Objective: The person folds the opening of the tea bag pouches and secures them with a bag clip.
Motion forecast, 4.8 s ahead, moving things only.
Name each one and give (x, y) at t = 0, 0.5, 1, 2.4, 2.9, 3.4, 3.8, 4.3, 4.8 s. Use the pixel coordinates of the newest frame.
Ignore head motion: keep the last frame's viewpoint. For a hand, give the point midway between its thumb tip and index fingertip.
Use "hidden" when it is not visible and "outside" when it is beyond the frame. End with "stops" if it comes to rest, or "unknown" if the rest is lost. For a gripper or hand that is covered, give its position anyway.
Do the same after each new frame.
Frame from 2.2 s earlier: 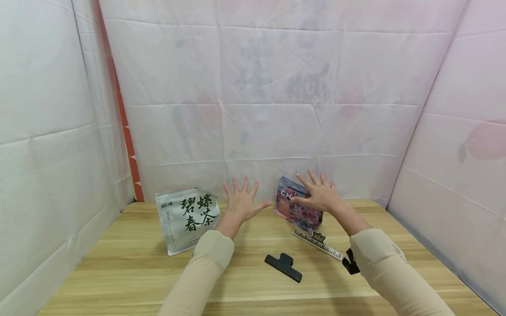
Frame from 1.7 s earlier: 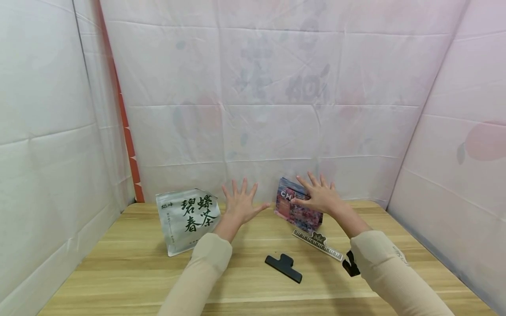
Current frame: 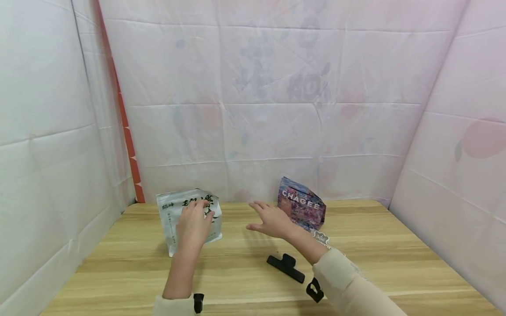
silver tea pouch with green Chinese characters: (188, 222) (188, 222) (191, 222) (204, 222) (206, 221) (207, 223) (211, 222) stops
left hand: (217, 210) (178, 226) (170, 225) (187, 220) (189, 220) (195, 219) (197, 217) (198, 217) (201, 217)
right hand: (255, 217) (232, 222) (227, 221) (239, 223) (240, 224) (242, 226) (244, 221) stops

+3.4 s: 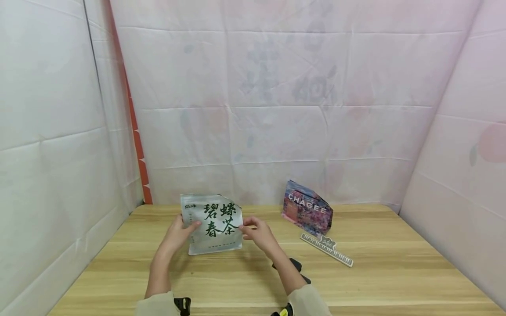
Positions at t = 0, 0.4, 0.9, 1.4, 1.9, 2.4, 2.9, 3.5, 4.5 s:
left hand: (200, 221) (202, 219) (203, 219) (206, 219) (211, 220) (210, 221) (198, 211) (241, 197) (239, 204)
right hand: (247, 229) (249, 224) (247, 224) (249, 225) (252, 226) (252, 226) (257, 217) (248, 207) (245, 213)

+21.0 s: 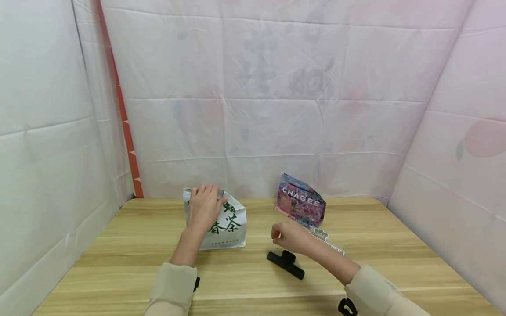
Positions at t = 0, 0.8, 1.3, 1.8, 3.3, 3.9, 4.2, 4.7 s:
black bag clip: (286, 263) (286, 262) (289, 258) (288, 254) (280, 239) (276, 234) (275, 231) (271, 228)
right hand: (281, 244) (294, 260) (295, 258) (294, 251) (289, 235) (288, 230) (287, 227) (283, 224)

